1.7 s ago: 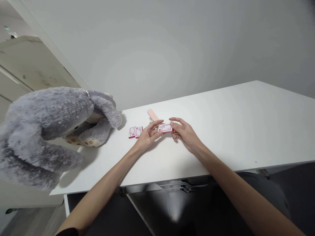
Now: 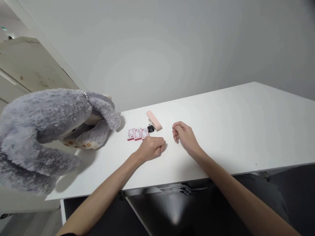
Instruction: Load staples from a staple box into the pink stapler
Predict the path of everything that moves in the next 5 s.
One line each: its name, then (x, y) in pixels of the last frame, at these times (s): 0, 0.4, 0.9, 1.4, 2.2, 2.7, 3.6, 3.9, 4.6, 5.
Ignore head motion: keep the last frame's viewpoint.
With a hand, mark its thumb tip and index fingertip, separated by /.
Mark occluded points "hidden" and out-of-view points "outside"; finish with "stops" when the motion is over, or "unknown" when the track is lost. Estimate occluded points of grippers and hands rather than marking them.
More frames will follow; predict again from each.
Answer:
pink stapler: (154, 121) (154, 121) (154, 121) (154, 121) (154, 121) (154, 121) (170, 123) (182, 132) (179, 134) (180, 134)
left hand: (159, 147)/(160, 153) (158, 150)/(161, 155) (158, 149)/(161, 154) (157, 148)/(160, 153) (158, 149)/(161, 155) (160, 152)/(164, 157) (156, 148)/(160, 153) (160, 137)/(164, 138) (174, 140)/(172, 142) (176, 141)/(169, 146)
right hand: (174, 128)/(173, 130) (175, 131)/(176, 137) (172, 135)/(174, 142) (172, 136)/(173, 143) (171, 137)/(170, 143) (164, 135)/(162, 127) (177, 128)/(176, 125) (190, 136)/(185, 130) (177, 138)/(177, 136) (177, 140)/(177, 136)

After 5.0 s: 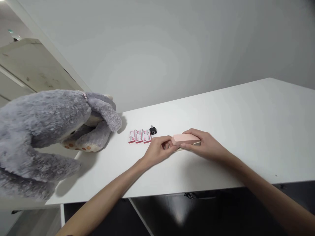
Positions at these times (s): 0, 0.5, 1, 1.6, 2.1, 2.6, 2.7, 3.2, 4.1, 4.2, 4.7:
pink stapler: (186, 140) (186, 140) (186, 139) (215, 137) (212, 138) (211, 135) (211, 135) (210, 133) stops
red and white staple box: (147, 136) (147, 136) (147, 136) (147, 136) (147, 136) (147, 136) (147, 136) (147, 136) (147, 137) (146, 137) (149, 145)
left hand: (181, 146)/(173, 150) (182, 147)/(169, 152) (185, 150)/(181, 146) (183, 152)/(180, 143) (181, 153)/(185, 142) (179, 152)/(184, 141) (179, 152)/(184, 140) (179, 152)/(185, 137) (153, 144)/(146, 130) (153, 145)/(147, 133) (156, 152)/(149, 138)
right hand: (182, 144)/(182, 140) (183, 143)/(181, 139) (184, 133)/(182, 135) (225, 127)/(223, 122) (224, 136)/(226, 137) (225, 137)/(234, 120) (225, 137)/(234, 120) (227, 135)/(233, 120) (234, 137)/(240, 122) (237, 137)/(244, 122) (239, 139)/(239, 132)

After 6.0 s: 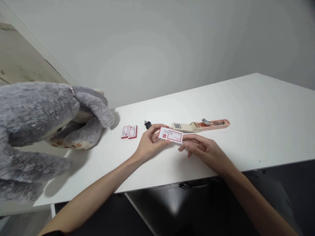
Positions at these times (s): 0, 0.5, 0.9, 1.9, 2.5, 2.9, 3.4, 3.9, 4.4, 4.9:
red and white staple box: (171, 135) (178, 138) (183, 136) (183, 137) (187, 137) (186, 138) (176, 144) (166, 144) (151, 136) (143, 134)
left hand: (172, 143)/(168, 129) (174, 142)/(174, 132) (172, 142)/(180, 133) (175, 148)/(173, 145) (160, 133)/(155, 134) (175, 143)/(172, 143) (176, 145)/(175, 144) (162, 138)/(163, 139) (157, 139)/(150, 132) (162, 144)/(162, 138)
right hand: (183, 143)/(180, 141) (186, 138)/(185, 138) (192, 134)/(189, 132) (191, 134)/(191, 133) (195, 132)/(194, 134) (195, 134)/(195, 133) (183, 144)/(182, 135) (182, 145)/(180, 139) (183, 145)/(181, 141) (182, 147)/(180, 145)

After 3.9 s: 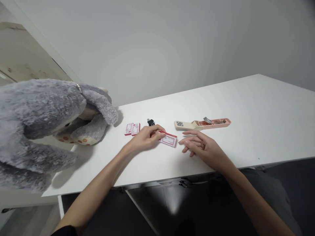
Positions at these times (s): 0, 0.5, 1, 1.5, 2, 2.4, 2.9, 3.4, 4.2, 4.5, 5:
red and white staple box: (168, 140) (154, 132) (146, 129) stops
strip of staples: hidden hidden hidden (167, 149) (169, 145) (175, 138) (176, 136) (173, 138) (210, 117) (209, 117) (207, 118)
left hand: (165, 134)/(165, 136) (159, 136)/(153, 129) (165, 139)/(164, 134) (163, 131)/(181, 138) (163, 131)/(179, 140) (177, 135)/(174, 137) (175, 137)/(173, 135) (174, 134)/(171, 133) (175, 143)/(178, 126) (175, 143)/(179, 128) (175, 143)/(179, 128)
right hand: (184, 141)/(182, 135) (184, 141)/(183, 138) (183, 142)/(182, 141) (170, 152)/(168, 148) (170, 145)/(170, 149) (173, 138)/(175, 142) (176, 136)/(176, 141) (172, 140)/(173, 138) (212, 118)/(210, 117) (211, 119)/(208, 118) (211, 119)/(205, 117)

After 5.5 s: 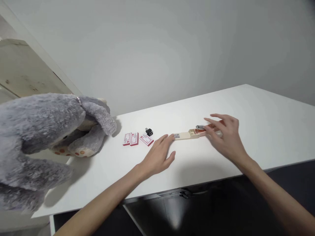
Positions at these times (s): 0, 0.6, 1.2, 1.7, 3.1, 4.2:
pink stapler: (197, 132) (197, 133) (183, 135) (188, 135) stops
red and white staple box: (147, 140) (147, 140) (147, 140) (147, 140) (161, 146) (185, 142)
red and white staple box: (134, 139) (134, 139) (134, 139) (134, 139) (156, 148) (179, 142)
red and white staple box: (127, 139) (127, 139) (127, 139) (127, 139) (150, 149) (173, 142)
left hand: (175, 153)/(177, 138) (175, 154)/(177, 138) (176, 155)/(178, 138) (166, 146)/(168, 136) (161, 152)/(156, 140) (184, 152)/(177, 127)
right hand: (207, 127)/(205, 120) (204, 125)/(202, 122) (186, 138)/(181, 127) (185, 142)/(186, 123) (187, 152)/(186, 132) (200, 134)/(195, 130)

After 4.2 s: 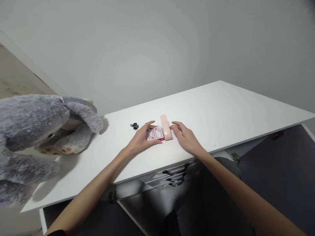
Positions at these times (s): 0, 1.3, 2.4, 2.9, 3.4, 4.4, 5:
red and white staple box: (151, 134) (161, 132) (162, 132) (159, 133) stops
black binder clip: (135, 126) (135, 126) (135, 126) (137, 126) (154, 125) stops
left hand: (161, 143)/(155, 122) (150, 121)/(154, 118) (156, 124)/(153, 118) (140, 133)/(139, 124) (150, 130)/(156, 121) (145, 129)/(147, 120) (126, 121)/(124, 117)
right hand: (173, 126)/(171, 123) (170, 130)/(170, 125) (171, 129)/(170, 124) (172, 128)/(171, 125) (172, 127)/(170, 126) (172, 129)/(172, 123) (131, 146)/(132, 136)

